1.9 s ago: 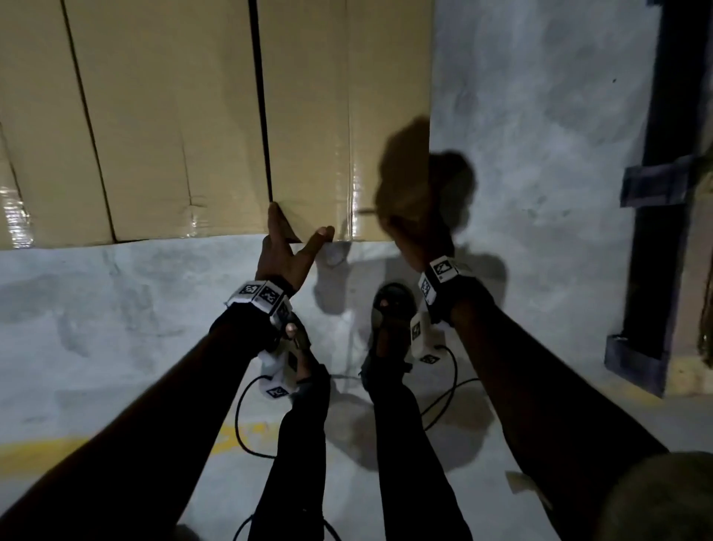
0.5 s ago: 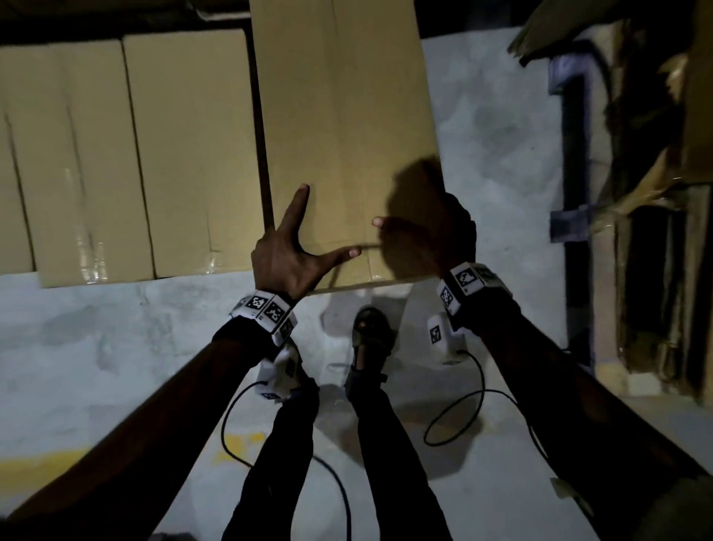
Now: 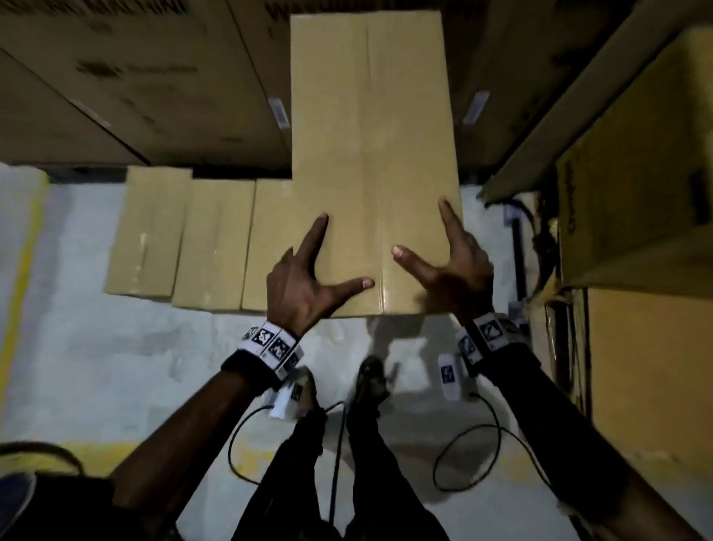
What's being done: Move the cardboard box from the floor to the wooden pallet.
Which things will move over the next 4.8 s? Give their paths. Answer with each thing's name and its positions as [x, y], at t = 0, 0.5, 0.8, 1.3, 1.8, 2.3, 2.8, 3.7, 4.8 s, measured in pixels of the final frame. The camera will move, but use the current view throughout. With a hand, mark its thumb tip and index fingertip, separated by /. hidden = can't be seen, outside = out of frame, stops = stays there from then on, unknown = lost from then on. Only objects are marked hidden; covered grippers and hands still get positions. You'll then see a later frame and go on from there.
plain taped cardboard box: [373, 162] outside hidden hidden outside outside outside outside outside
left hand: [374, 274]/[321, 209] [173, 352]/[22, 285] outside outside outside outside outside outside outside
right hand: [397, 243]/[448, 196] [166, 269]/[214, 156] outside outside outside outside outside outside outside

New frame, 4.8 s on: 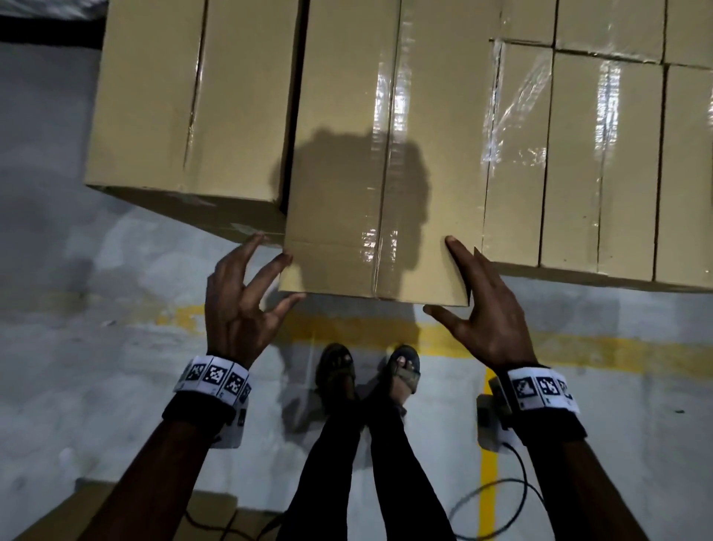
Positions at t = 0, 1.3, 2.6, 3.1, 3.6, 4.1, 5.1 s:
plain taped cardboard box: [390, 139] [384, 140] [384, 133] [407, 50] stops
left hand: [296, 292]/[280, 255] [275, 224]/[270, 162] [278, 213]/[275, 169] [308, 282]/[294, 204] [155, 369]/[154, 289] outside outside
right hand: [430, 308]/[456, 237] [431, 243]/[458, 168] [438, 237]/[457, 161] [459, 255]/[496, 161] [321, 343]/[313, 159] outside/[14, 38] outside

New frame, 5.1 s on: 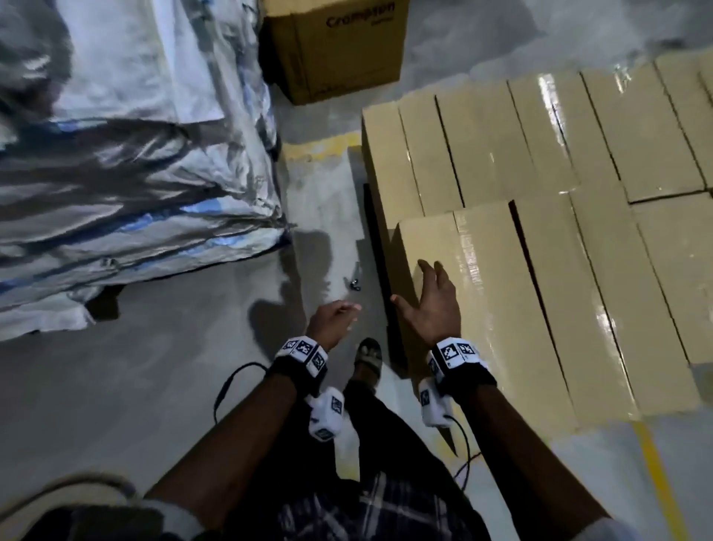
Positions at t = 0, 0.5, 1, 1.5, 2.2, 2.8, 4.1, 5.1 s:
plain taped cardboard box: [485, 318] [470, 300] [483, 313] [485, 312] [480, 306] [483, 311] [483, 311] hidden
left hand: [359, 312]/[358, 314] [381, 247]/[379, 259] [392, 235]/[404, 251] [402, 236]/[411, 248] [408, 229]/[419, 245] [374, 236]/[374, 249] outside outside
right hand: [395, 296]/[423, 263] [390, 269]/[423, 250] [404, 284]/[427, 253] [412, 298]/[431, 252] [417, 299]/[431, 252] [428, 287]/[462, 268] outside outside

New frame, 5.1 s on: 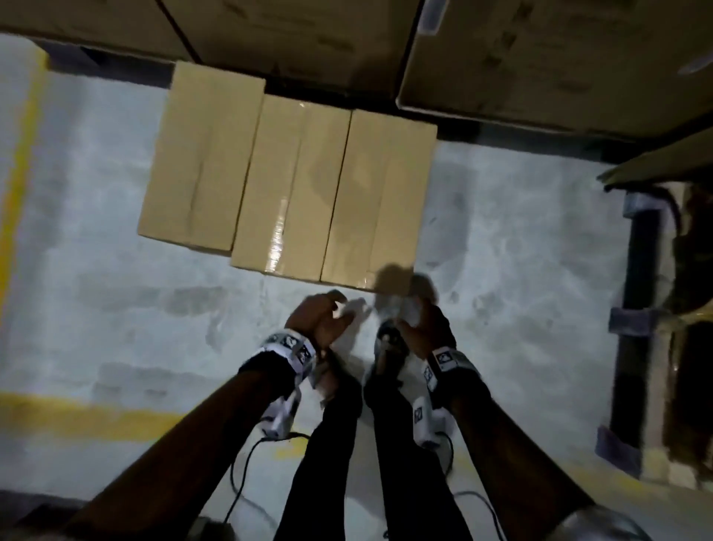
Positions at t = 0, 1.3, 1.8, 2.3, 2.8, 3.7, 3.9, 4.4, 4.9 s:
plain taped cardboard box: [379, 201] [385, 205] [386, 202] [399, 198] [439, 101] hidden hidden hidden hidden
left hand: [353, 315]/[343, 305] [387, 280]/[366, 273] [374, 261]/[353, 235] [397, 255]/[368, 222] [455, 222]/[379, 141] unknown
right hand: [394, 317]/[415, 293] [420, 268]/[431, 268] [406, 261]/[425, 239] [419, 249]/[446, 232] [511, 193]/[557, 150] unknown

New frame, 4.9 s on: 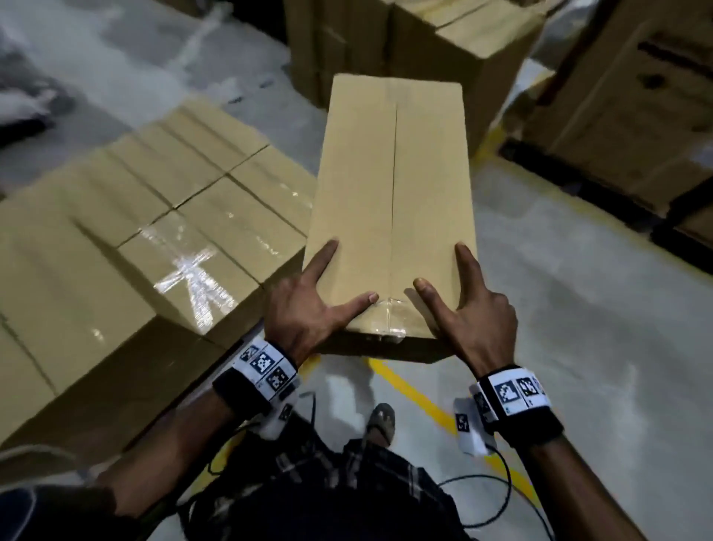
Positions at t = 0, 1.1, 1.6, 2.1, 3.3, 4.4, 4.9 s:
plain taped cardboard box: [392, 214] [171, 222] [174, 241] [176, 252] [171, 247] [186, 262] [186, 262]
left hand: [375, 292]/[334, 235] [177, 254]/[141, 251] [194, 278]/[159, 275] [194, 292]/[165, 296] [185, 319]/[151, 311] [162, 315]/[153, 310] [163, 313]/[154, 308]
right hand: [424, 281]/[462, 244] [200, 224]/[207, 196] [216, 249]/[216, 223] [219, 264]/[219, 238] [243, 273]/[212, 246] [235, 265]/[206, 237] [236, 265]/[211, 238]

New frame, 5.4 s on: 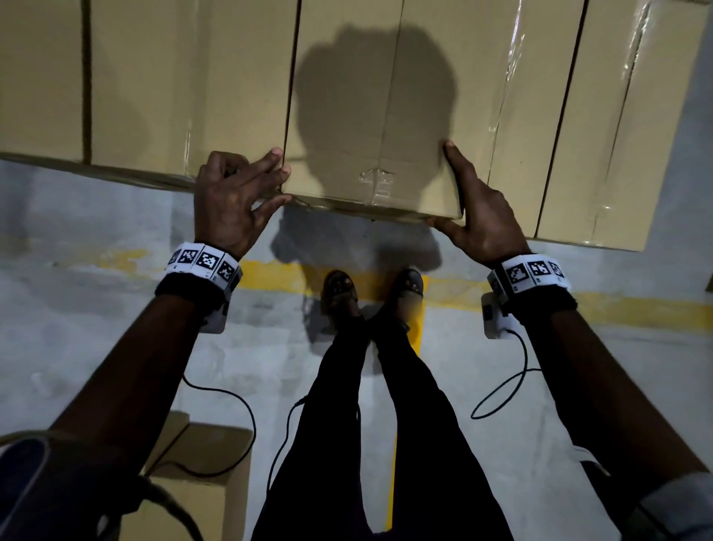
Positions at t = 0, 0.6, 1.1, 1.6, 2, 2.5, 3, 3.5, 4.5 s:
plain taped cardboard box: [388, 106] outside outside outside outside hidden hidden hidden hidden
plain taped cardboard box: hidden hidden hidden [94, 534] [94, 534] [94, 534] [94, 534] [94, 534] [87, 514]
left hand: [286, 189]/[279, 164] [317, 250]/[306, 196] [221, 304]/[208, 242] outside outside outside outside outside [94, 460]/[119, 472]
right hand: [436, 221]/[454, 143] [496, 208]/[531, 103] [348, 273]/[323, 147] outside outside outside outside outside [71, 484]/[63, 486]

